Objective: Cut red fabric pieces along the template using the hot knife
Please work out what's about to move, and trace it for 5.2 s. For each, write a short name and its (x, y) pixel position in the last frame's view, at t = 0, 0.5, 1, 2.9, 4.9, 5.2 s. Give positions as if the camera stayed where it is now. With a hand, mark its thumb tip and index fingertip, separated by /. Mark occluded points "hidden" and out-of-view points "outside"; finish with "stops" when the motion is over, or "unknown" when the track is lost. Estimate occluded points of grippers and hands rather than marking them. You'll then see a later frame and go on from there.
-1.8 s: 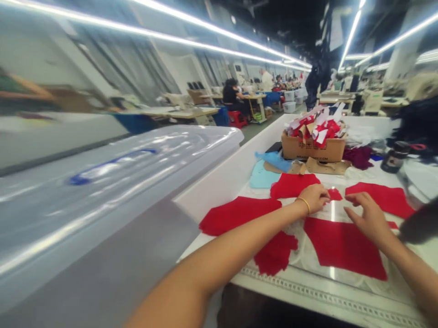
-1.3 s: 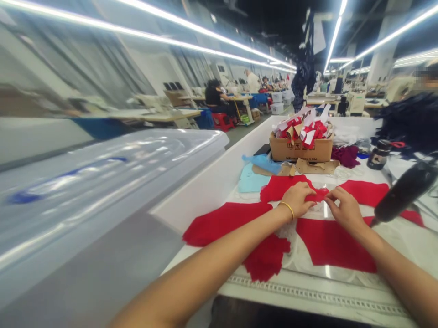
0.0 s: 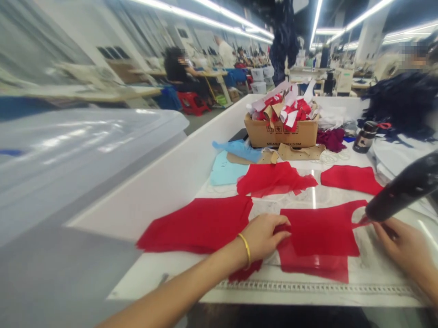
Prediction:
black hot knife: (405, 187) (405, 187) (405, 187) (416, 163) (415, 210) (388, 218)
sheer red mesh piece: (316, 253) (322, 243) (324, 235) (315, 228) stops
left hand: (286, 232)/(287, 235) (291, 225)/(286, 229) (293, 218)/(286, 223) (374, 243)/(363, 212) (346, 266)/(341, 229) (289, 239)/(316, 225)
right hand: (375, 222)/(372, 224) (365, 206)/(370, 211) (363, 202)/(367, 204) (380, 167)/(388, 164) (382, 213)/(389, 200) (361, 219)/(369, 201)

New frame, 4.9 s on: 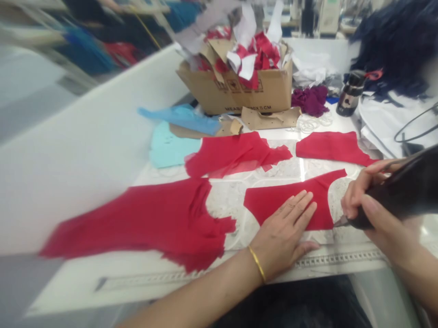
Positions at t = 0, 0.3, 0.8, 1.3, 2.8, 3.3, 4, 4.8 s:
black hot knife: (404, 190) (375, 199) (325, 206) (322, 213) (368, 210) (301, 140) (276, 133) (286, 167)
left hand: (318, 244)/(315, 206) (252, 225)/(284, 206) (257, 223)/(278, 210) (251, 223)/(272, 209) (226, 231)/(252, 216) (244, 237)/(259, 225) (243, 239)/(261, 225) (248, 257)/(263, 246)
right hand: (358, 194)/(369, 175) (328, 204)/(341, 179) (256, 225)/(262, 192) (251, 224)/(259, 203) (328, 201)/(349, 176) (228, 162)/(242, 145) (200, 152)/(223, 140) (207, 184)/(215, 163)

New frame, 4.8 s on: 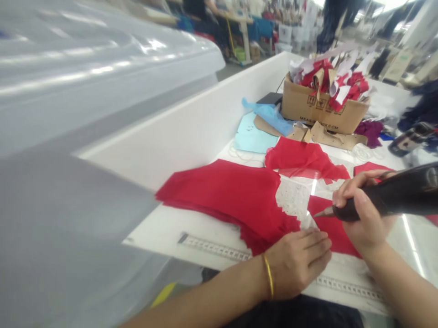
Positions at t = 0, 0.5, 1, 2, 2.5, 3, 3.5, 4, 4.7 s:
black hot knife: (397, 194) (403, 208) (406, 216) (415, 176) (423, 182) outside outside outside outside
left hand: (325, 260)/(329, 254) (325, 265)/(329, 260) (326, 269)/(328, 262) (336, 225)/(337, 221) (343, 230)/(342, 226) (358, 242)/(366, 235) (359, 241)/(369, 235) (368, 248)/(373, 242) (365, 247)/(372, 243)
right hand: (350, 189)/(365, 176) (363, 200)/(377, 188) (371, 206)/(386, 197) (372, 170)/(385, 163) (387, 175)/(399, 171) (414, 180)/(429, 175) (417, 181)/(431, 176) (431, 183)/outside (437, 181)/outside

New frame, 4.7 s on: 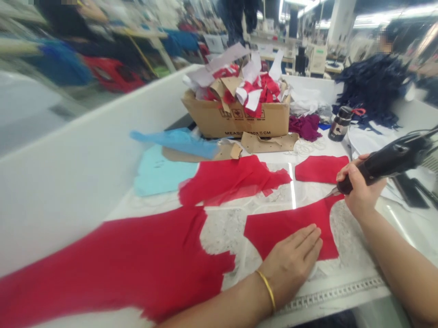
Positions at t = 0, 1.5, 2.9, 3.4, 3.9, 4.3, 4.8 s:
black hot knife: (385, 161) hidden hidden (405, 168) stops
red fabric panel: (289, 228) (297, 266) (137, 258) hidden hidden hidden hidden
sheer red mesh piece: (289, 228) (297, 266) (137, 258) hidden hidden hidden hidden
red fabric panel: hidden hidden hidden (327, 169) (324, 171) (317, 193) (295, 219)
left hand: (310, 252)/(321, 242) (266, 265)/(256, 277) (1, 311)/(59, 295) (184, 235)/(207, 229) (299, 182)/(296, 187) (285, 200)/(292, 209) (227, 266)/(271, 239)

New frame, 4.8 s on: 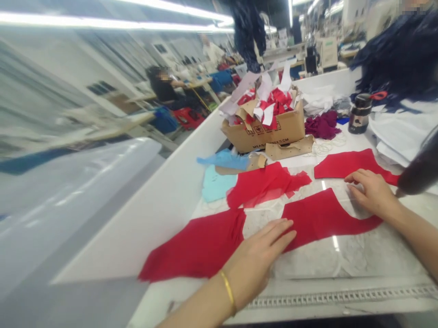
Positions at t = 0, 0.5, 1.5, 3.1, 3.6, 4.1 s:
left hand: (262, 256)/(294, 235) (390, 289)/(382, 247) (397, 282)/(387, 241) (330, 256)/(334, 240) (298, 265)/(306, 249) (298, 264)/(305, 258)
right hand: (350, 184)/(345, 184) (350, 184)/(345, 185) (381, 220)/(384, 232) (398, 228)/(403, 224) (394, 232)/(407, 233) (347, 251)/(351, 256)

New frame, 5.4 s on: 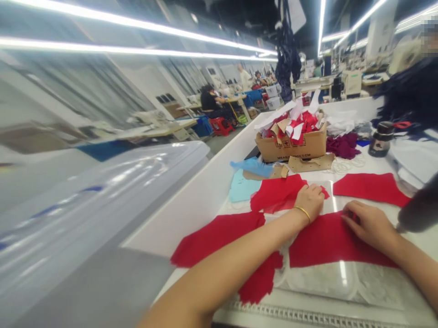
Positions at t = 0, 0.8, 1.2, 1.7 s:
sheer red mesh piece: (286, 192) (294, 193) (315, 203) (319, 220)
left hand: (321, 198)/(320, 201) (327, 204)/(326, 207) (310, 202)/(309, 204) (278, 216)/(277, 224)
right hand: (345, 215)/(344, 217) (343, 205)/(333, 194) (345, 209)/(345, 216) (368, 235)/(365, 246)

